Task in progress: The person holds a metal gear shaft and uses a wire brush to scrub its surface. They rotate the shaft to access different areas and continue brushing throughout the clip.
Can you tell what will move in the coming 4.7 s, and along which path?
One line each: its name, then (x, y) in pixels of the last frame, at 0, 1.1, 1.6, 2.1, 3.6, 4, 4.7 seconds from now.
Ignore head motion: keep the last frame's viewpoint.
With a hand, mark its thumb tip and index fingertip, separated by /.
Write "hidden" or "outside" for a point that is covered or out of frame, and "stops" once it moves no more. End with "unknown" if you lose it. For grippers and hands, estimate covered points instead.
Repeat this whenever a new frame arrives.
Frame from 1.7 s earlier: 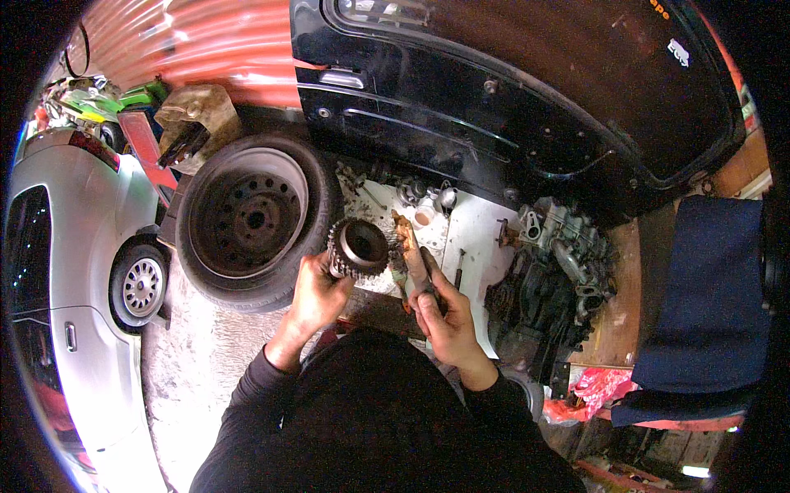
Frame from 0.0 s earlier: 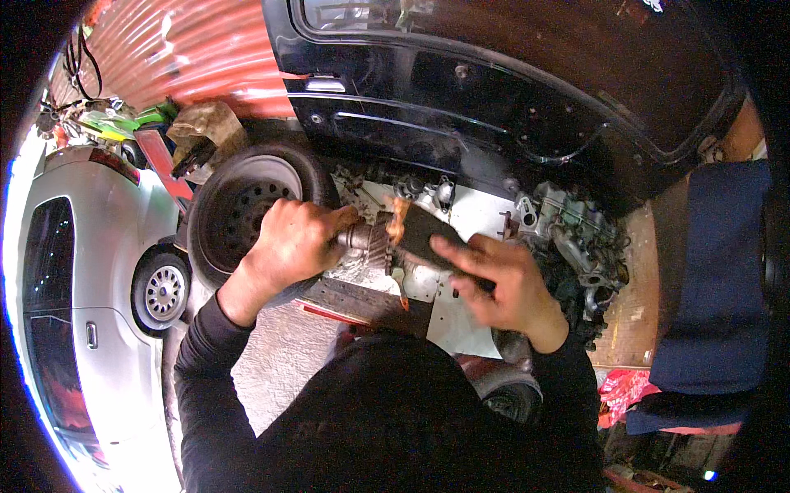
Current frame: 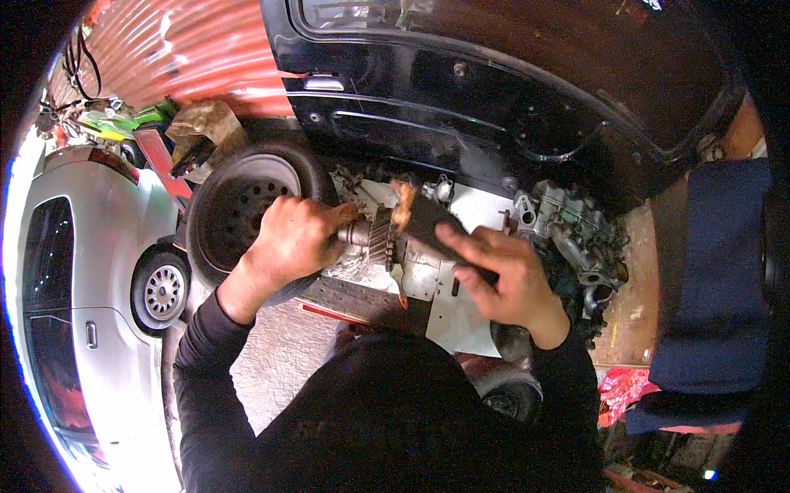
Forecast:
metal helical gear shaft: (363, 235) (398, 234) (384, 236) (400, 235) (393, 217) (383, 205) (378, 214)
wooden wire brush: (436, 229) (504, 227) (431, 236) (437, 251) (445, 214) (459, 208) (427, 221)
left hand: (337, 242)/(355, 213) (384, 269)/(388, 245) (376, 251)/(394, 257) (394, 255)/(405, 252) (390, 244)/(389, 240) (380, 229)/(380, 224) (356, 234)/(388, 253)
right hand: (456, 275)/(442, 229) (491, 269)/(505, 226) (433, 275)/(432, 238) (439, 285)/(437, 256) (437, 252)/(444, 219) (441, 250)/(454, 215) (421, 259)/(427, 225)

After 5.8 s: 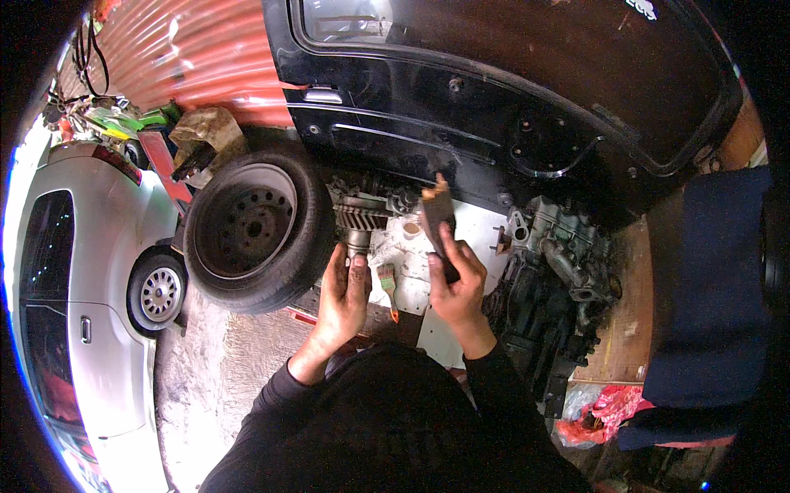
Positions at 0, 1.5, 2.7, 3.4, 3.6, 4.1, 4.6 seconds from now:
metal helical gear shaft: (360, 234) (365, 239) (358, 233) (355, 227) (357, 226) (344, 265) (361, 268)
wooden wire brush: (439, 226) (413, 250) (392, 227) (396, 226) (408, 243) (437, 268) (386, 291)
left hand: (358, 260)/(353, 243) (369, 263)/(356, 249) (364, 258)/(350, 248) (360, 252)/(348, 244) (359, 251)/(349, 246) (344, 288)/(331, 258) (353, 295)/(352, 280)
right hand: (432, 257)/(439, 225) (402, 283)/(409, 256) (393, 267)/(396, 236) (390, 266)/(394, 232) (403, 278)/(407, 250) (428, 310)/(437, 263) (390, 320)/(392, 292)

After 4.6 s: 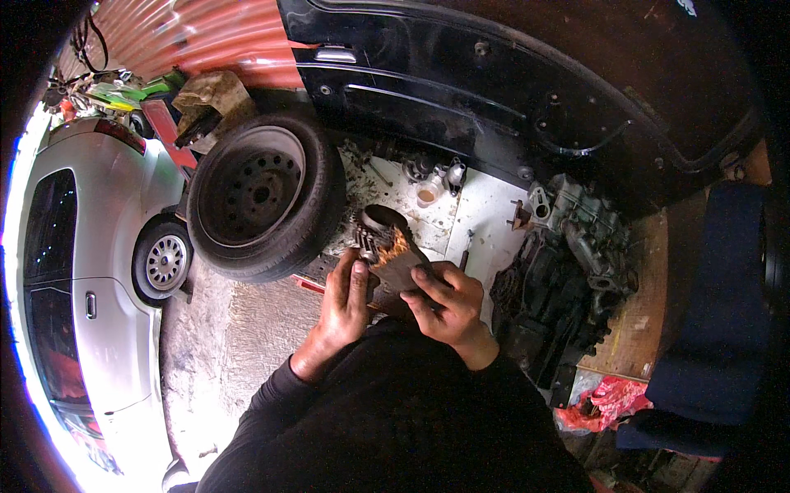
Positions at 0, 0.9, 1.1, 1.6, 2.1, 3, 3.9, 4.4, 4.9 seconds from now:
metal helical gear shaft: (373, 239) (370, 236) (392, 236) (389, 219) (368, 193) (358, 173) (362, 178) (369, 181) (356, 189)
wooden wire brush: (400, 267) (398, 272) (433, 265) (431, 260) (419, 216) (445, 201) (404, 178) (415, 213) (415, 208)
left hand: (363, 270)/(363, 252) (356, 276)/(344, 248) (381, 261)/(381, 254) (379, 239)/(383, 243) (355, 208)/(360, 190) (325, 182)/(361, 220) (349, 189)/(372, 195) (364, 204)/(356, 191) (352, 209)/(348, 196)
right hand: (402, 299)/(407, 270) (400, 296)/(405, 272) (421, 290)/(438, 265) (421, 285)/(432, 262) (417, 260)/(436, 228) (435, 229)/(449, 193) (397, 216)/(411, 174) (409, 250)/(421, 215) (408, 248)/(428, 210)

